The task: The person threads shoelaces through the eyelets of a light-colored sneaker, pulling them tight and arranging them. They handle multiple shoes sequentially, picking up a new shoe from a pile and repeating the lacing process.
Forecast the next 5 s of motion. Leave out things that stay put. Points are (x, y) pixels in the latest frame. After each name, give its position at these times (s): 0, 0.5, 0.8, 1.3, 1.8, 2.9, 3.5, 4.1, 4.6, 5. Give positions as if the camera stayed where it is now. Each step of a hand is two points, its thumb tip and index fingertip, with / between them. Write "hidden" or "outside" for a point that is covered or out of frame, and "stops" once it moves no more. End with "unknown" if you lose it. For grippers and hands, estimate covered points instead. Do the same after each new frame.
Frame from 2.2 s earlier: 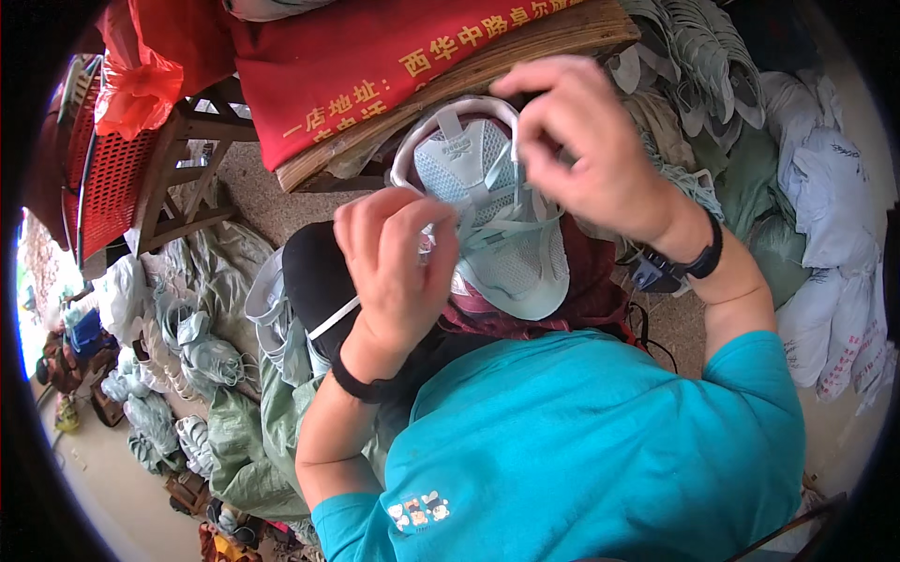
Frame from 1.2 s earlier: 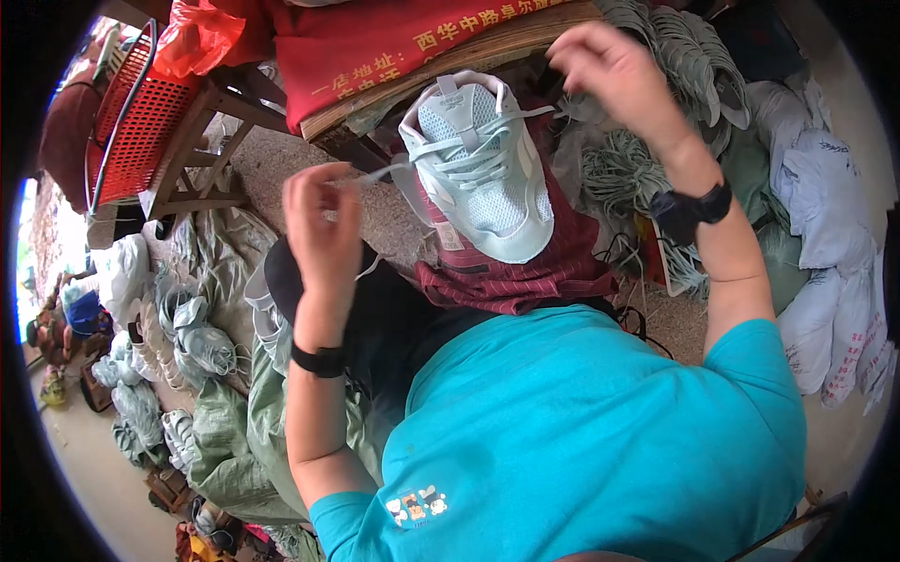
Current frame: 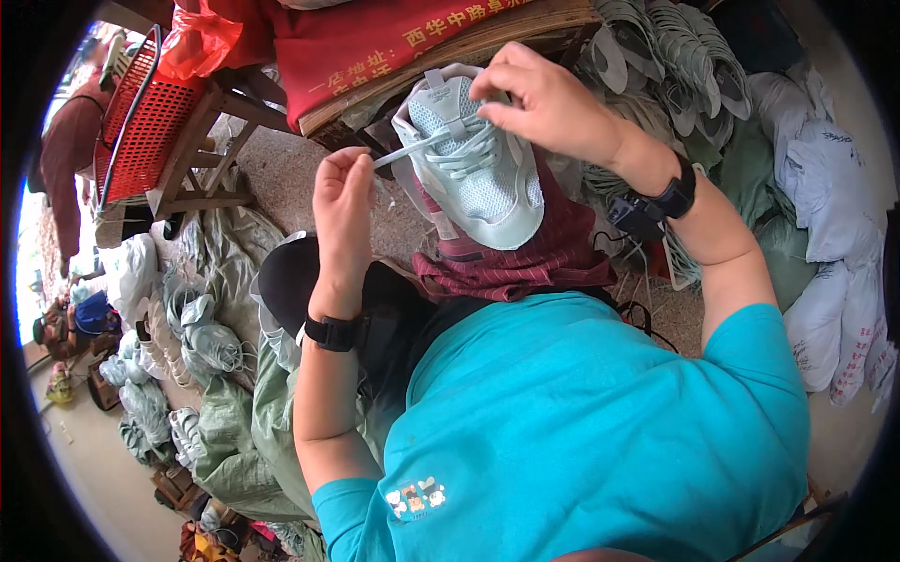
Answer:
pale blue flat shoelace: (453, 139) (450, 145) (446, 139) (451, 155) (451, 143) (452, 140) (463, 139) (466, 144) (471, 147) (460, 149)
left hand: (364, 158)/(363, 153) (354, 163)/(352, 150) (335, 134)/(369, 112) (424, 225)/(432, 211) (346, 124)/(345, 98) (229, 208)/(236, 191) (323, 161)/(343, 155) (229, 220)/(234, 208) (395, 138)/(409, 141) (400, 151)/(417, 160)
right hand: (487, 106)/(481, 91) (485, 114)/(491, 104) (489, 127)/(499, 117) (479, 129)/(488, 116) (476, 96)/(474, 102) (527, 78)/(521, 84) (610, 116)/(604, 115) (590, 103)/(581, 98) (520, 126)/(525, 118) (521, 126)/(516, 117)

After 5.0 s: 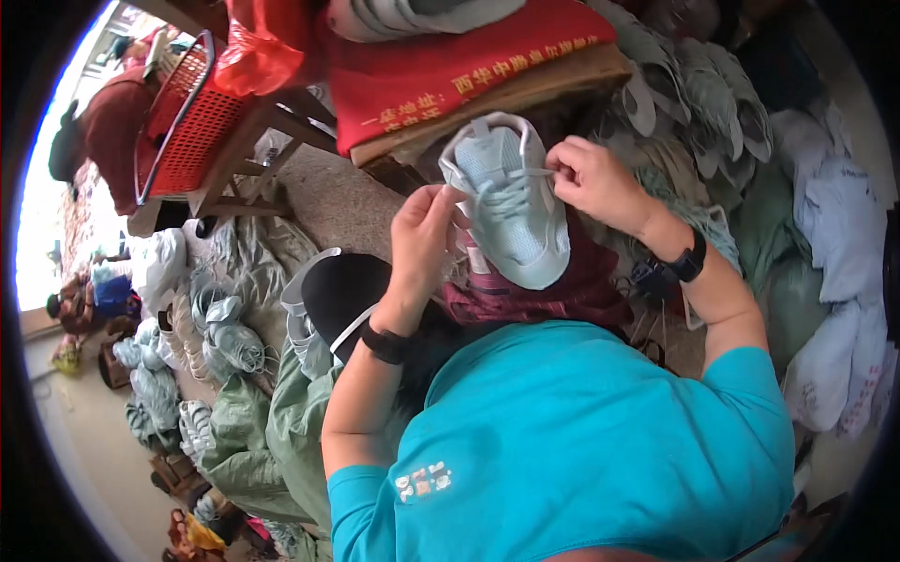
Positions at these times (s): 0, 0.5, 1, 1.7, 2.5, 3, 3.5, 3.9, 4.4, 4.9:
light blue mesh sneaker upper: (508, 200) (513, 199) (517, 194) (514, 198) (527, 199) (534, 201) (516, 202) stops
pale blue flat shoelace: (503, 191) (512, 190) (512, 190) (510, 190) (519, 188) (534, 183) (503, 190) (495, 185) (507, 183) (505, 185)
left hand: (450, 188)/(464, 197) (457, 196)/(463, 214) (451, 186)/(444, 167) (477, 177)/(469, 173) (517, 141)/(513, 129) (533, 160)/(531, 150) (495, 133)/(508, 136) (369, 125)/(379, 137) (427, 174)/(429, 171) (454, 177)/(449, 171)
right hand: (560, 174)/(555, 165) (650, 140)/(637, 140) (597, 145)/(585, 134) (548, 166)/(557, 174) (565, 158)/(543, 144) (561, 159)/(550, 146) (525, 150)/(508, 140) (520, 87)/(502, 105) (570, 133)/(565, 153) (558, 152)/(567, 170)

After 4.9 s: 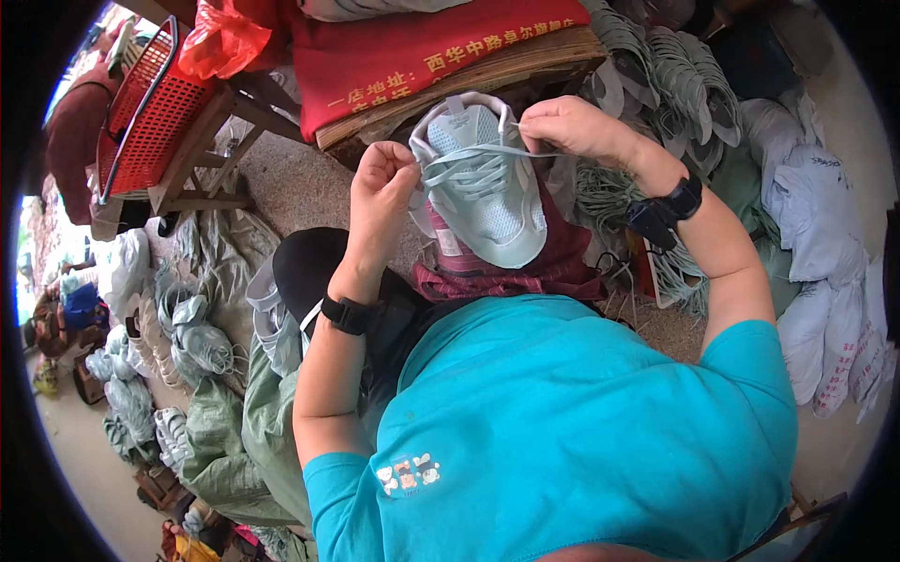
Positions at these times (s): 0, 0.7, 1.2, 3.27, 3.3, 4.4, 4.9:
light blue mesh sneaker upper: (481, 178) (480, 181) (477, 181) (423, 160) (423, 160) hidden hidden
pale blue flat shoelace: (474, 164) (475, 165) (471, 165) (423, 157) (423, 157) hidden hidden
light blue mesh sneaker upper: hidden hidden hidden (428, 255) (423, 253) (486, 163) (489, 177)
left hand: (418, 160)/(413, 153) (419, 163)/(421, 143) (426, 145)/(418, 142) (399, 246)/(402, 240) (393, 246)/(397, 238) (501, 287)/(483, 263) (442, 132)/(431, 114)
right hand: (525, 131)/(535, 148) (514, 116)/(511, 98) (502, 128)/(517, 124) (371, 364)/(366, 325) (376, 374)/(370, 334) (505, 74)/(499, 47) (472, 91)/(471, 67)

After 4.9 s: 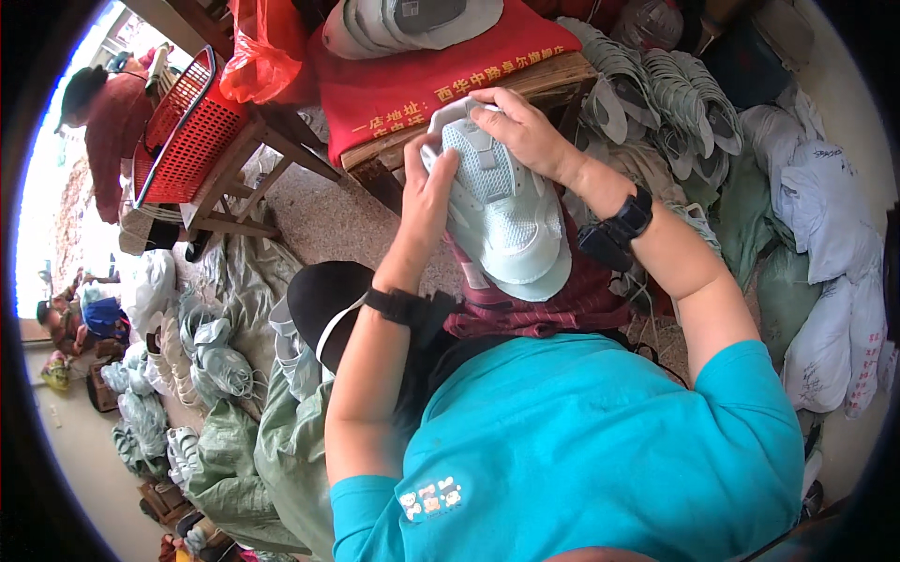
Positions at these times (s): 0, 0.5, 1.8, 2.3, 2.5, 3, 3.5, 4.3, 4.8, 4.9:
pale blue flat shoelace: hidden hidden hidden (647, 210) (596, 192) (562, 178) (503, 210) (495, 194) (493, 193) (500, 197)
left hand: (451, 150)/(442, 137) (439, 148)/(441, 151) (444, 148)/(425, 140) (459, 155)/(426, 127) (532, 191)/(509, 120) (479, 242)/(483, 249) (515, 233)/(510, 239) (493, 226)/(486, 196) (500, 224)/(484, 194) (504, 225)/(486, 198)
right hand: (476, 114)/(475, 95) (479, 123)/(481, 108) (661, 211)/(663, 210) (643, 205)/(645, 210) (595, 191)/(592, 194) (647, 123)/(648, 120) (525, 214)/(500, 198) (509, 194)/(515, 187) (503, 197)/(503, 190) (509, 199)/(509, 192)

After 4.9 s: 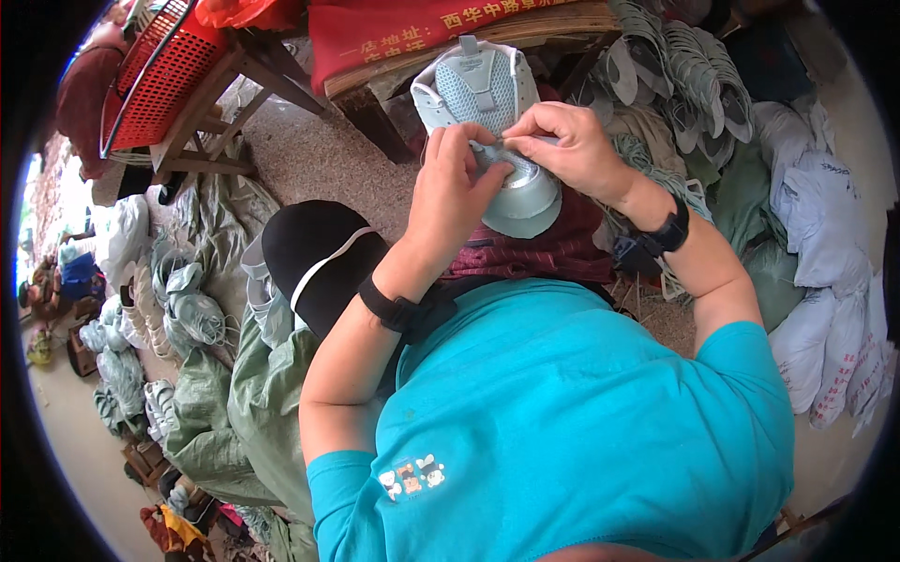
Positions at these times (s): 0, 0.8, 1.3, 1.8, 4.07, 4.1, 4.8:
pale blue flat shoelace: (503, 140) (503, 136) (497, 138) (481, 138) stops
left hand: (504, 171)/(487, 139) (500, 175)/(478, 139) (500, 171)/(480, 140) (429, 141)/(436, 134) (457, 149)/(464, 162) (458, 149)/(464, 163) (449, 146)/(447, 160)
right hand: (514, 144)/(514, 136) (520, 132)/(523, 127) (505, 134)/(506, 125) (505, 143)/(500, 128) (537, 123)/(529, 140) (538, 121)/(530, 138) (533, 132)/(529, 144)

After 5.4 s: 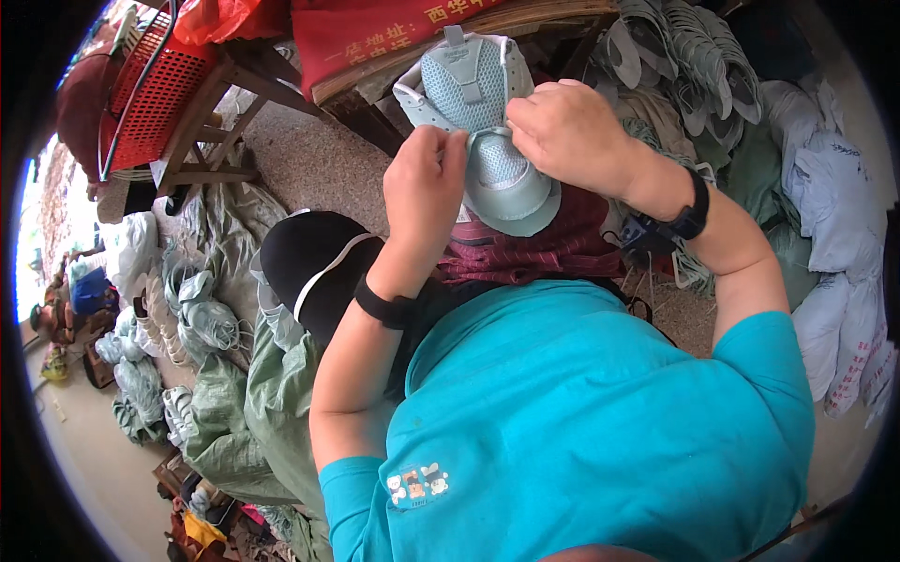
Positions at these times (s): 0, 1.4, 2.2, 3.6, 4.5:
light blue mesh sneaker upper: (481, 124) (490, 128) (480, 131) (454, 137) (480, 127)
pale blue flat shoelace: (487, 132) (477, 139) (484, 115) (552, 194) (419, 118)
left hand: (460, 135)/(451, 147) (465, 97)/(466, 102) (455, 99)/(459, 100) (546, 324)/(533, 363) (445, 148)/(443, 142)
right hand: (514, 133)/(531, 128) (524, 122)/(523, 102) (490, 75)/(482, 90) unknown

